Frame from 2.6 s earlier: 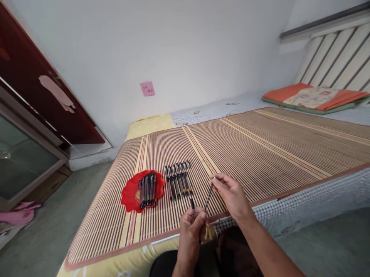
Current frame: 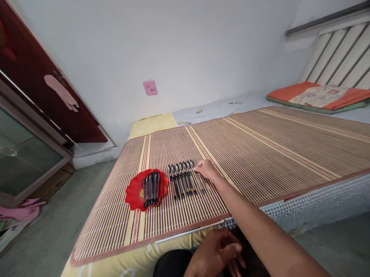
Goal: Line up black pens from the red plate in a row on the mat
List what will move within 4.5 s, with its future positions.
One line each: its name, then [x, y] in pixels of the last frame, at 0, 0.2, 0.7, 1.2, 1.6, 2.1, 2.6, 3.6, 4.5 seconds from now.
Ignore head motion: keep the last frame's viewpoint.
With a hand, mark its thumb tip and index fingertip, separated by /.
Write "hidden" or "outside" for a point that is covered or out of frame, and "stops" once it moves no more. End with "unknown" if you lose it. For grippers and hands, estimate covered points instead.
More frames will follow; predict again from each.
left hand: [244, 246]/[241, 251] [245, 247]/[242, 251] [248, 251]/[244, 256] [249, 255]/[247, 262] [250, 256]/[247, 263] [251, 256]/[247, 262] [248, 257]/[244, 260] stops
right hand: [195, 169]/[196, 171] [194, 169]/[196, 171] [201, 176]/[200, 177] [198, 180]/[199, 181] [198, 181]/[198, 180] [198, 181]/[197, 180] [204, 178]/[203, 179] [202, 181]/[201, 183] [199, 179]/[201, 180]

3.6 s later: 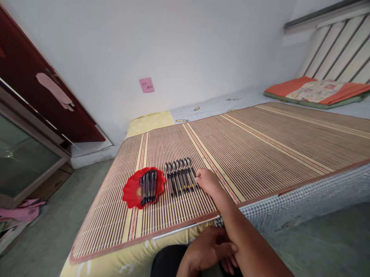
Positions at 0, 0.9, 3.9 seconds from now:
left hand: [242, 248]/[238, 251] [242, 248]/[237, 252] outside/[162, 271]
right hand: [198, 178]/[197, 180] [196, 176]/[197, 177] [245, 262]/[236, 252]

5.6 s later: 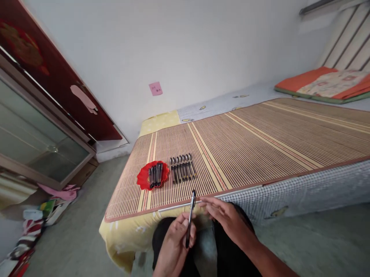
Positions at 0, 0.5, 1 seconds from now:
black pen barrel: [190, 221] [201, 222] [192, 228]
clear and black pen cap: [193, 199] [204, 209] [238, 167]
left hand: [189, 217]/[194, 217] [203, 221]/[206, 227] [191, 228]/[197, 227]
right hand: [208, 206]/[201, 203] [202, 210]/[204, 216] [235, 168]/[235, 171]

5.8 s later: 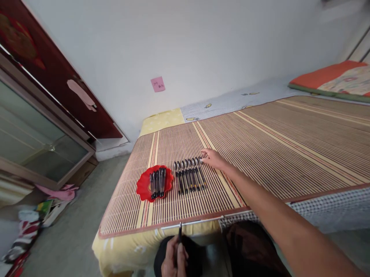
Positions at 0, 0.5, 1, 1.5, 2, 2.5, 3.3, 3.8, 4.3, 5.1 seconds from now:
black pen barrel: [180, 235] [198, 249] [201, 257] [201, 256] [204, 261] [205, 272] [204, 263] [207, 274] [204, 255] [209, 257]
thin pen refill: hidden hidden hidden hidden hidden hidden hidden [212, 251] outside [216, 268]
left hand: [181, 244]/[180, 236] [201, 256]/[197, 246] [205, 264]/[204, 261] [207, 261]/[205, 267] [205, 262]/[208, 272] [207, 265]/[211, 274] [207, 263]/[208, 273] [211, 272]/outside [209, 264]/[209, 272] [216, 264]/[214, 267]
right hand: [201, 161]/[198, 153] [194, 241]/[194, 244] [200, 249]/[199, 254] [201, 246]/[201, 252] [202, 248]/[201, 251] [203, 249]/[198, 251] [203, 247]/[200, 247] [214, 227]/[210, 226] [217, 239]/[214, 239] [205, 246]/[208, 247]

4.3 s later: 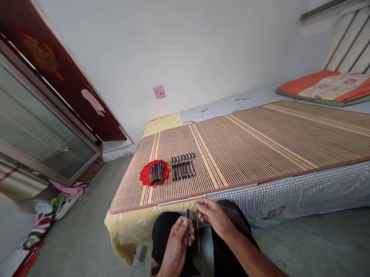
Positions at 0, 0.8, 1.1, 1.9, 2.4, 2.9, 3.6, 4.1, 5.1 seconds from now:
black pen barrel: [188, 218] [192, 220] [194, 222] [197, 168] [196, 168] [197, 169] [196, 169] [195, 167] [194, 165]
thin pen refill: [198, 229] [196, 224] [197, 227] [201, 169] [200, 169] [201, 169] hidden hidden [201, 169]
left hand: [189, 218]/[190, 227] [194, 219]/[195, 226] [196, 218]/[196, 225] [170, 218]/[172, 217] stops
right hand: [195, 203]/[196, 207] [188, 211]/[191, 214] [189, 211]/[192, 213] [194, 159]/[198, 159] [194, 161]/[195, 162] [196, 162]/[196, 161] [197, 168]/[195, 165] [196, 168]/[194, 166] [203, 165]/[200, 163]

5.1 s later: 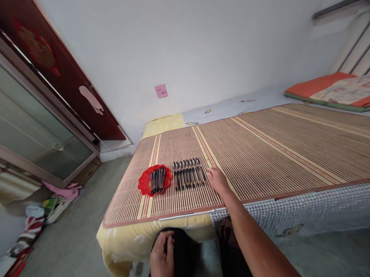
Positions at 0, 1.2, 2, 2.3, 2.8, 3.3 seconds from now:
thin pen refill: [206, 177] [205, 176] [205, 177] [207, 172] [194, 174] [195, 173]
right hand: [209, 173]/[205, 170] [203, 169]/[200, 164] [207, 169]/[203, 167] [206, 167]/[203, 163] [193, 166]/[191, 164] [190, 166]/[193, 165]

